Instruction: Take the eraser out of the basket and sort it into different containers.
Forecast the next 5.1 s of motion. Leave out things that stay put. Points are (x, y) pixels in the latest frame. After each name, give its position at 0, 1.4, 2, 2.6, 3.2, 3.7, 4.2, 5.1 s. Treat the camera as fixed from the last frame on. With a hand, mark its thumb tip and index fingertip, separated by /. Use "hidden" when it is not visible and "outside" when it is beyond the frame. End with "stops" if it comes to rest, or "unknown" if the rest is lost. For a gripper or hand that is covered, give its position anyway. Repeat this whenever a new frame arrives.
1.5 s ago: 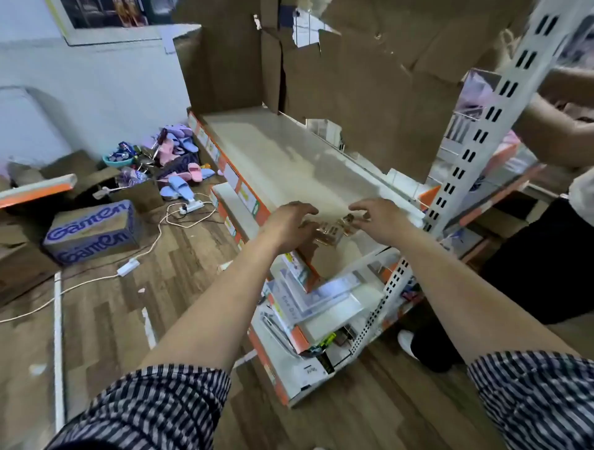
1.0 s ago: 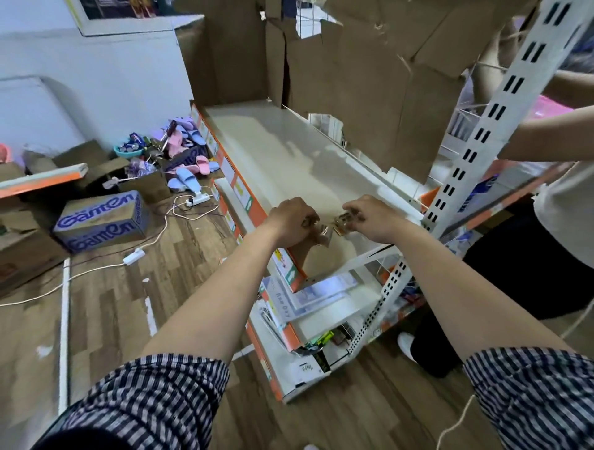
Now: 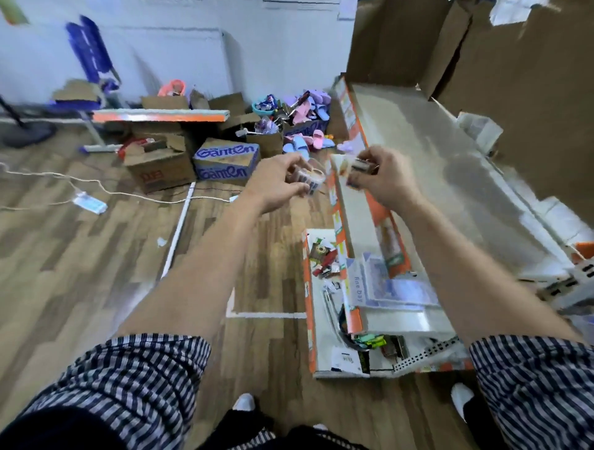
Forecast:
white and yellow wrapped eraser: (310, 178) outside hidden hidden hidden hidden hidden hidden
white and yellow wrapped eraser: (357, 168) outside outside hidden hidden hidden hidden hidden
left hand: (306, 189)/(308, 171) outside unknown
right hand: (349, 179)/(357, 169) outside outside unknown

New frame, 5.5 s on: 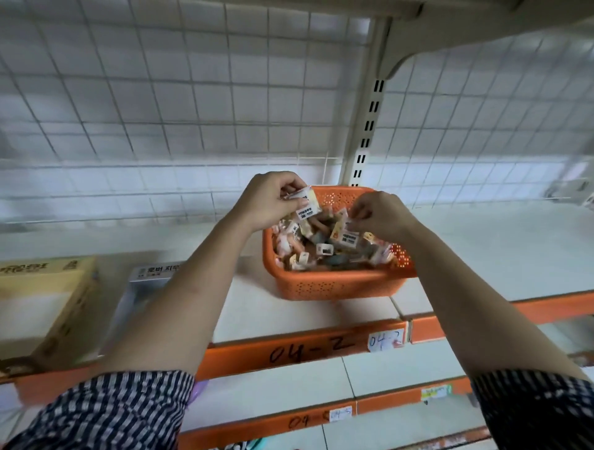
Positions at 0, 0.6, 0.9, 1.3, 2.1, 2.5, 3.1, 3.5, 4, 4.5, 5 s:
white and yellow wrapped eraser: (305, 203) (308, 218) (309, 221) hidden hidden (310, 218) stops
white and yellow wrapped eraser: (346, 235) (348, 236) (348, 236) (348, 236) (342, 237) (304, 205) (16, 214) outside outside (43, 242) (55, 246)
white and yellow wrapped eraser: hidden (378, 255) (378, 255) (377, 258) (377, 213) (352, 196) (109, 200) (68, 239) (94, 241) (104, 236) (104, 236)
left hand: (305, 203)/(305, 193) (314, 212)/(315, 199) (321, 208)/(323, 197) (333, 224)/(340, 215) (346, 242)/(345, 224) (306, 213)/(307, 195) (30, 218)/(28, 199) outside outside (47, 239)/(52, 228) (87, 184)/(87, 187)
right hand: (348, 230)/(352, 219) (356, 211)/(352, 207) (362, 227)/(362, 225) (383, 263)/(372, 251) (383, 201)/(384, 203) (359, 179)/(361, 187) (107, 208)/(96, 180) (53, 242)/(63, 218) (86, 239)/(94, 224) (111, 223)/(117, 227) (143, 197)/(145, 195)

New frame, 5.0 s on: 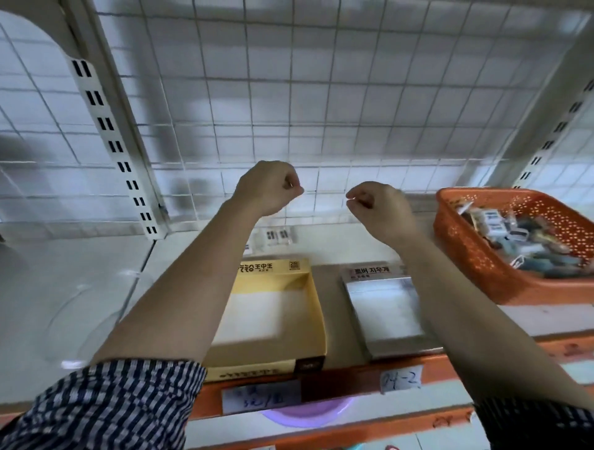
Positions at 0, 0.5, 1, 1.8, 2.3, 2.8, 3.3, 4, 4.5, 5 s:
white and yellow wrapped eraser: (491, 223) (491, 223) (489, 222) (539, 229) (544, 226) (539, 204) (381, 215) (285, 249) stops
white and yellow wrapped eraser: hidden hidden hidden (484, 211) (501, 204) (489, 193) (330, 208) (245, 224) (256, 245) (256, 245)
left hand: (300, 187)/(296, 189) (476, 194)/(472, 196) (484, 211)/(479, 208) (477, 210)/(462, 197) (489, 193)/(482, 189) (484, 188)/(481, 183) (323, 211)/(322, 199) (246, 201)/(235, 222) (260, 224)/(242, 240) (366, 171)/(362, 182)
right hand: (353, 200)/(350, 198) (530, 201)/(520, 196) (502, 226)/(492, 211) (546, 235)/(547, 218) (550, 231)/(552, 214) (543, 210)/(548, 196) (387, 217)/(392, 205) (294, 240)/(296, 238) (332, 234)/(328, 232) (424, 192)/(416, 191)

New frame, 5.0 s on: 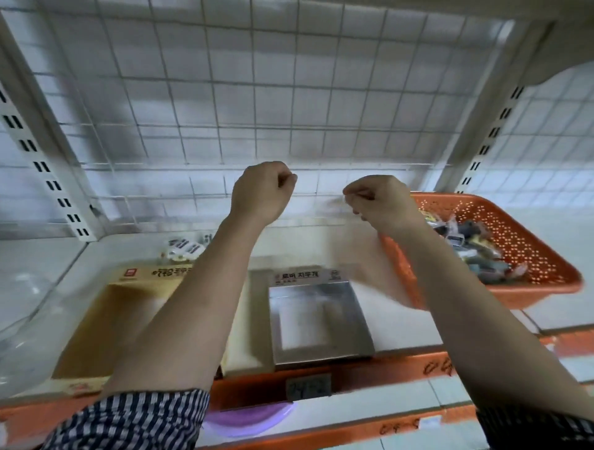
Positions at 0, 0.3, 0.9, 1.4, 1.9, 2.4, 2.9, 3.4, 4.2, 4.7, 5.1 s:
white and yellow wrapped eraser: (424, 217) (424, 217) (423, 217) (511, 210) (560, 220) (540, 210) (378, 197) (220, 240) (219, 250) stops
white and yellow wrapped eraser: hidden hidden hidden (507, 245) (503, 247) (497, 214) (330, 202) (166, 219) (188, 246) stops
left hand: (290, 174)/(289, 185) (372, 189)/(370, 197) (404, 201)/(402, 207) (473, 215)/(476, 212) (496, 256)/(500, 240) (490, 206)/(480, 208) (313, 191)/(320, 189) (168, 217)/(150, 202) (194, 232)/(187, 223) (338, 178)/(337, 183) (411, 197)/(403, 202)
right hand: (350, 196)/(344, 195) (427, 199)/(423, 196) (420, 213)/(421, 210) (526, 198)/(518, 189) (576, 210)/(570, 207) (553, 199)/(548, 196) (378, 190)/(385, 184) (225, 228)/(229, 221) (264, 219)/(260, 222) (392, 188)/(387, 183) (449, 204)/(444, 201)

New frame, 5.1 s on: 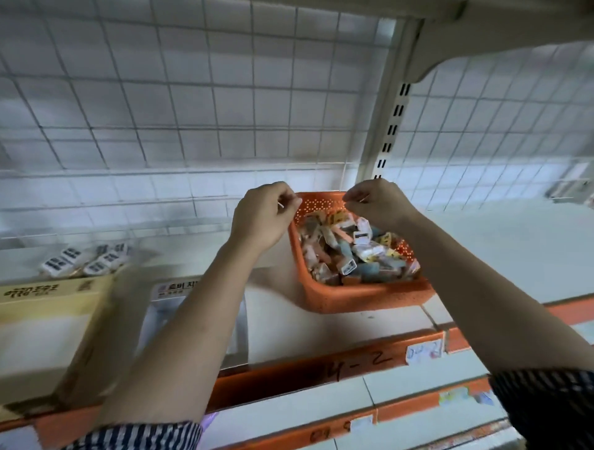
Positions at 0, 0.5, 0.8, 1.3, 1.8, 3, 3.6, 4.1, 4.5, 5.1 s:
white and yellow wrapped eraser: (341, 219) (342, 216) (343, 214) (385, 209) (391, 209) (354, 198) (151, 229) (99, 260) (94, 262) (94, 262)
white and yellow wrapped eraser: hidden hidden hidden (323, 224) hidden (298, 191) (30, 205) (30, 239) (59, 253) (59, 253)
left hand: (299, 197)/(294, 203) (303, 203)/(301, 206) (305, 202)/(304, 203) (324, 208)/(328, 205) (330, 215)/(320, 214) (293, 192)/(289, 182) (31, 195)/(25, 190) (38, 237)/(36, 225) (59, 243)/(44, 241) (273, 192)/(276, 196)
right hand: (347, 203)/(344, 200) (336, 218)/(341, 217) (344, 220)/(345, 215) (380, 211)/(386, 205) (389, 214)/(392, 205) (354, 210)/(362, 179) (157, 228)/(162, 215) (106, 240)/(105, 240) (155, 217)/(150, 217) (344, 195)/(340, 196)

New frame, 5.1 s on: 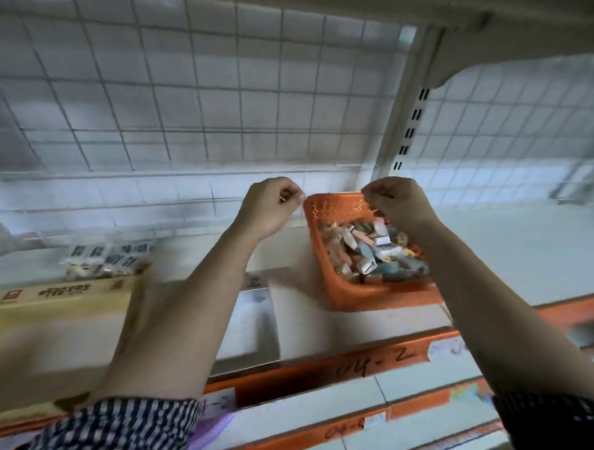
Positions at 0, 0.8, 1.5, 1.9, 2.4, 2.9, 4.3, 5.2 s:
white and yellow wrapped eraser: (379, 228) (393, 233) (470, 209) (469, 218) (463, 210) (346, 186) (163, 259) (153, 267)
white and yellow wrapped eraser: hidden (430, 269) (430, 269) (437, 268) (425, 229) hidden (77, 238) (152, 249)
left hand: (300, 193)/(301, 197) (350, 203)/(351, 201) (439, 236)/(434, 238) (444, 271)/(434, 263) (424, 225)/(426, 215) (303, 203)/(297, 193) (57, 224)/(59, 235) (149, 237)/(142, 233)
right hand: (366, 196)/(363, 197) (389, 225)/(392, 220) (470, 217)/(473, 196) (470, 221)/(467, 216) (462, 207)/(461, 203) (343, 185)/(347, 175) (165, 255)/(169, 247) (209, 243)/(206, 241)

